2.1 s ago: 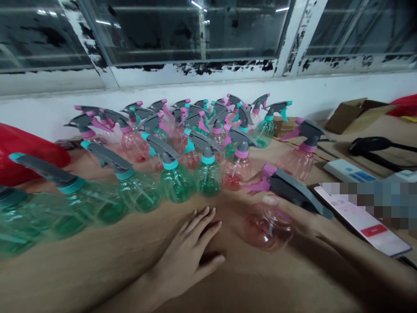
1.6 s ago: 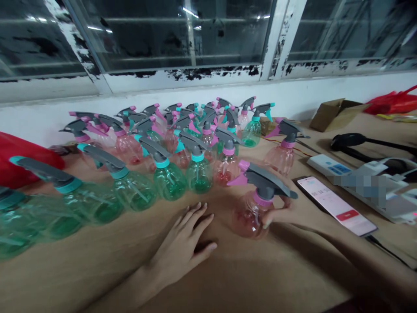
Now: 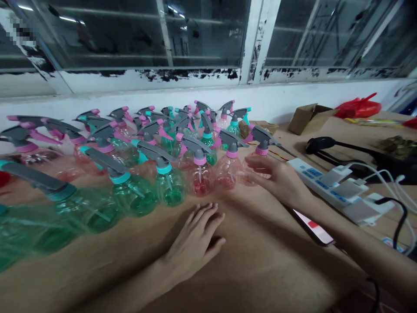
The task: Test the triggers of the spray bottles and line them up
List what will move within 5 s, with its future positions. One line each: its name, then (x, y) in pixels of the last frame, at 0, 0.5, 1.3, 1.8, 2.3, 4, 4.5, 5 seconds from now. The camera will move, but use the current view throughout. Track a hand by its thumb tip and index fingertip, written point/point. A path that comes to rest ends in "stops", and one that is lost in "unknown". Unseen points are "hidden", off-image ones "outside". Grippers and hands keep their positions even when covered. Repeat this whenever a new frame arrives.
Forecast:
pink spray bottle: (258, 160) (253, 181) (243, 219) (179, 258) (179, 253) hidden (200, 230) (200, 231)
left hand: (221, 238)/(224, 218) (232, 243)/(236, 225) (228, 265)/(218, 215) (178, 304)/(162, 242) (178, 297)/(171, 232) (187, 281)/(182, 233) unknown

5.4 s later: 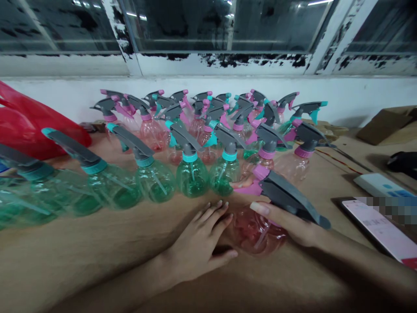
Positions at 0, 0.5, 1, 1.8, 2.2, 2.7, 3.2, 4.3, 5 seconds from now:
right hand: (248, 207)/(236, 190) (249, 206)/(232, 180) (248, 207)/(232, 185) (248, 208)/(233, 190) (247, 209)/(232, 181) (247, 207)/(229, 185) (250, 207)/(236, 198) (251, 212)/(236, 206) (250, 212)/(237, 207)

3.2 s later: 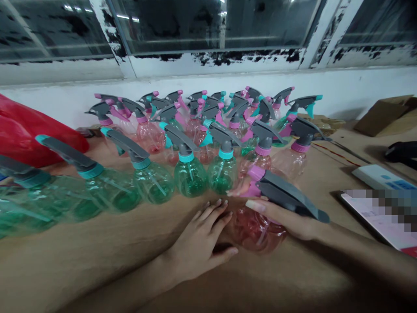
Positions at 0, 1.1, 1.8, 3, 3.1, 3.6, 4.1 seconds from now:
right hand: (246, 205)/(233, 196) (248, 210)/(234, 204) (247, 210)/(235, 206) (246, 206)/(239, 213) (245, 207)/(236, 211) (247, 209)/(240, 211) (249, 209)/(241, 210)

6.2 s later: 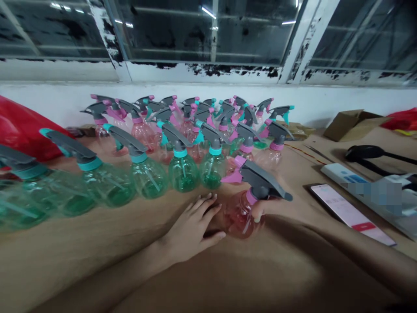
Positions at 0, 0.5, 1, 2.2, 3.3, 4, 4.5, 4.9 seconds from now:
pink spray bottle: hidden (251, 217) (304, 197) (298, 157) (297, 163) stops
left hand: (225, 235)/(221, 207) (224, 231)/(221, 206) (242, 231)/(247, 217) (258, 217)/(268, 205) unknown

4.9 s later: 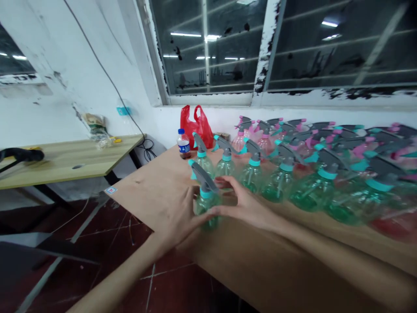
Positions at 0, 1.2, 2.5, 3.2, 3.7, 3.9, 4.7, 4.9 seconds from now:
green spray bottle: (208, 205) outside outside outside outside stops
left hand: (215, 209)/(205, 195) (397, 277)/(370, 217) (400, 288)/(384, 239) (404, 292)/(386, 241) (399, 290)/(381, 240) (398, 290)/(380, 241) (374, 286)/(364, 241) (374, 286)/(365, 241)
right hand: (212, 212)/(215, 181) outside outside outside outside/(406, 208) outside/(398, 201) unknown

